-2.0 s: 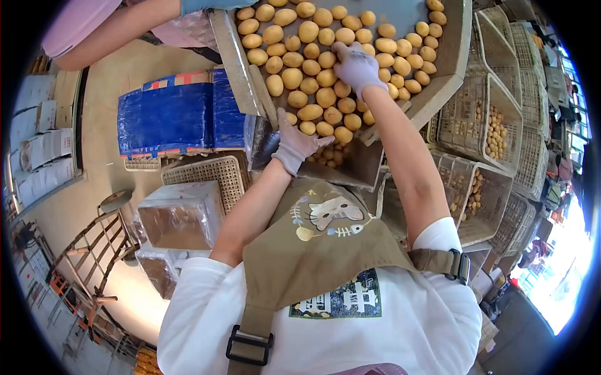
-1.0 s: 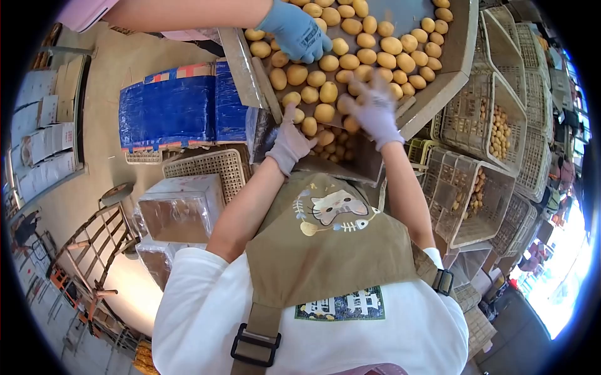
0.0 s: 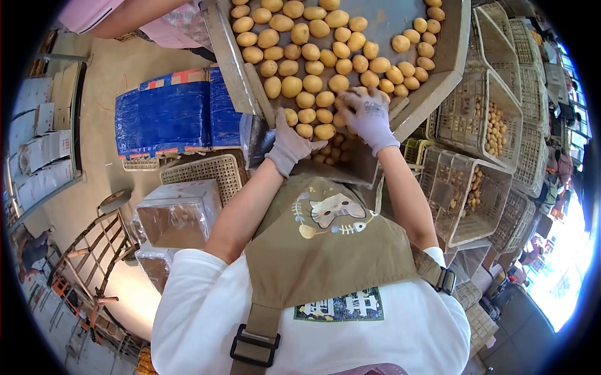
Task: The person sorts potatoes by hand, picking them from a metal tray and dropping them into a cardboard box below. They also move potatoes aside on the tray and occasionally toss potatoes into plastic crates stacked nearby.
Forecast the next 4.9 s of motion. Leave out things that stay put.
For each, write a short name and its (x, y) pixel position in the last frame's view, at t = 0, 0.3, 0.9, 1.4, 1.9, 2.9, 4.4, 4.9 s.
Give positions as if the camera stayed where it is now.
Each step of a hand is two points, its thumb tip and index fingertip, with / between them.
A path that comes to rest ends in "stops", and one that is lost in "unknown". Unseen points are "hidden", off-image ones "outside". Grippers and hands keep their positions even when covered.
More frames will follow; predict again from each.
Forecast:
yellow potato: hidden hidden (313, 71) (488, 175) hidden hidden hidden hidden
left hand: (281, 106)/(309, 105) (284, 105)/(312, 106) (285, 105)/(314, 106) (282, 107)/(310, 107) (304, 117)/(308, 116) (278, 105)/(303, 109) (291, 105)/(317, 104) (295, 110)/(313, 108)
right hand: (344, 114)/(340, 94) (333, 67)/(324, 51) (299, 90)/(301, 71) (485, 172)/(483, 163) (355, 115)/(360, 100) (328, 121)/(328, 93) (386, 150)/(392, 132) (361, 87)/(364, 68)

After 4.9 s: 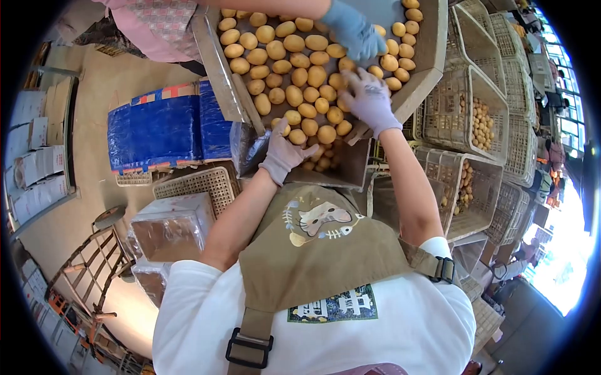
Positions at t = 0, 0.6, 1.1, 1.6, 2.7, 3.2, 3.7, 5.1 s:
yellow potato: hidden hidden (296, 74) (396, 164) hidden hidden hidden hidden
large yellow potato: hidden hidden hidden hidden (356, 107) (376, 134) hidden hidden
left hand: (281, 117)/(299, 115) (289, 121)/(297, 119) (276, 113)/(304, 114) (279, 116)/(300, 111) (282, 113)/(306, 109) (281, 113)/(305, 111) (284, 111)/(311, 111) (271, 111)/(296, 107)
right hand: (343, 91)/(345, 73) (314, 120)/(309, 106) (296, 96)/(292, 84) (383, 177)/(387, 161) (354, 124)/(356, 91) (395, 121)/(377, 117) (469, 190)/(466, 185) (315, 136)/(309, 112)

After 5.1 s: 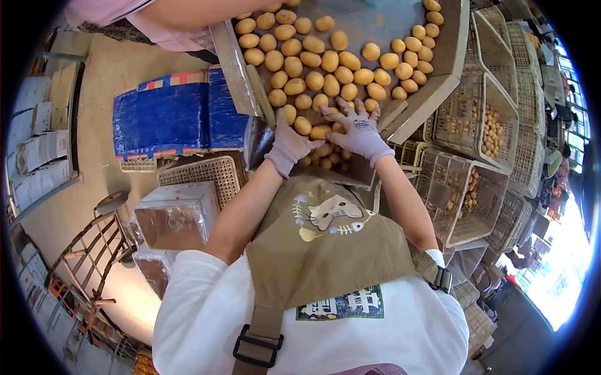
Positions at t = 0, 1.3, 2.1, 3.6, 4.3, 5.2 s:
yellow potato: hidden hidden hidden (350, 61) (360, 100) hidden
left hand: (285, 106)/(311, 103) (284, 104)/(315, 103) (296, 116)/(308, 118) (288, 110)/(319, 106) (289, 108)/(322, 100) (304, 119)/(313, 120)
right hand: (329, 134)/(324, 109) (368, 60)/(366, 44) (351, 113)/(349, 101) (350, 67)/(364, 65) (349, 109)/(368, 94) (335, 114)/(333, 98)

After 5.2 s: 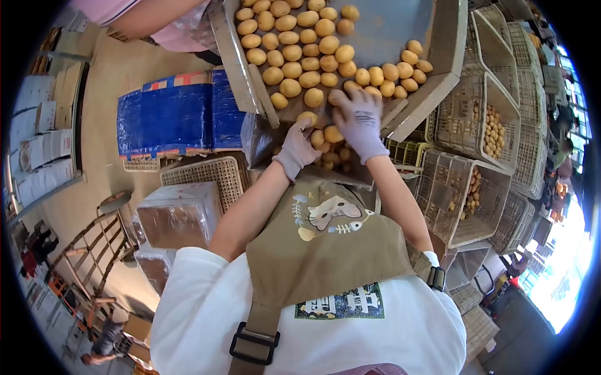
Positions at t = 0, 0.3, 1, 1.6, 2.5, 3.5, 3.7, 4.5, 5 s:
yellow potato: hidden hidden hidden hidden hidden hidden hidden (331, 67) (491, 241)
left hand: (305, 118)/(315, 119) (283, 106)/(306, 107) (289, 105)/(319, 107) (291, 103)/(323, 101) (294, 103)/(324, 102) (291, 105)/(320, 104) (296, 103)/(320, 107) (298, 105)/(334, 114) (306, 106)/(335, 115)
right hand: (336, 112)/(333, 96) (342, 118)/(339, 95) (337, 102)/(336, 93) (405, 180)/(408, 164) (466, 81)/(472, 69) (330, 121)/(326, 96) (341, 123)/(336, 103) (324, 70)/(340, 56) (485, 237)/(484, 232)

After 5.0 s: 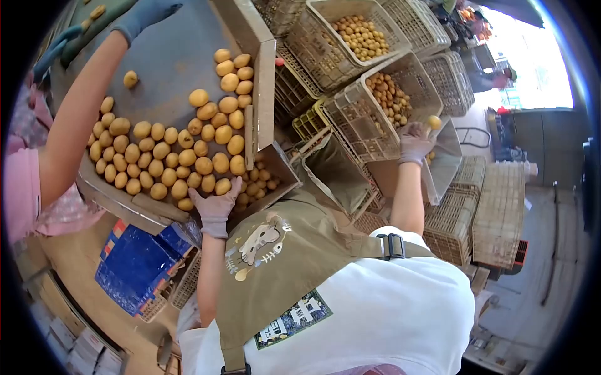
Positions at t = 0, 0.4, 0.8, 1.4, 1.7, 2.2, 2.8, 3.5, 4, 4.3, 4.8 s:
blemished yellow potato: hidden hidden (174, 131) (178, 131) (232, 167) hidden hidden hidden hidden hidden hidden
large yellow potato: hidden hidden hidden hidden hidden hidden (212, 132) (434, 140) hidden hidden hidden
yellow potato: hidden hidden hidden hidden hidden hidden hidden hidden (192, 111) (193, 108) (415, 126)
left hand: (189, 186)/(216, 168) (197, 187)/(213, 175) (182, 198)/(201, 179) (178, 197)/(200, 172) (179, 198)/(197, 173) (180, 196)/(200, 172) (181, 197)/(198, 172) (181, 193)/(197, 171) (182, 198)/(196, 183) (177, 201)/(196, 175) (180, 193)/(196, 170)
right hand: (426, 125)/(420, 123) (234, 162)/(224, 142) (213, 176)/(200, 157) (194, 147)/(181, 131) (237, 167)/(229, 146) (240, 162)/(228, 150) (216, 133)/(203, 118) (431, 133)/(419, 127) (227, 178)/(215, 162) (193, 111)/(191, 93) (420, 128)/(412, 123)

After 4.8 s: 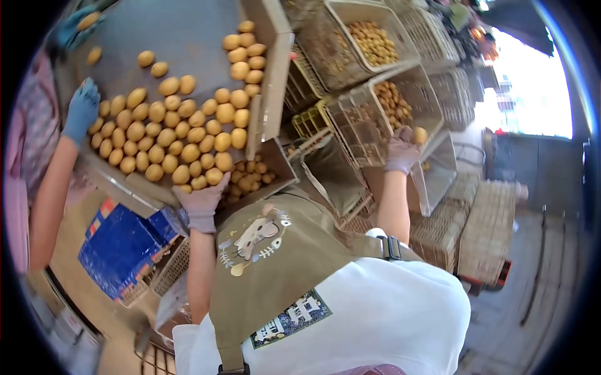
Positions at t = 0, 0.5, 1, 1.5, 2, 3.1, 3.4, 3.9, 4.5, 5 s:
yellow potato: hidden hidden hidden hidden hidden (143, 161) (143, 161) (145, 156) (346, 93) hidden
left hand: (177, 177)/(195, 155) (174, 186)/(196, 168) (177, 187)/(195, 168) (192, 182)/(196, 174) (165, 188)/(191, 158) (197, 175)/(203, 161) (170, 189)/(190, 167) (170, 186)/(191, 160) (171, 184)/(187, 163) unknown
right hand: (423, 139)/(416, 133) (234, 175)/(223, 158) (224, 169)/(212, 150) (215, 144)/(207, 129) (192, 131)/(182, 117) (186, 174)/(175, 169) (225, 165)/(207, 149) (154, 170)/(142, 164) (352, 86)/(344, 82) (160, 128)/(155, 107)

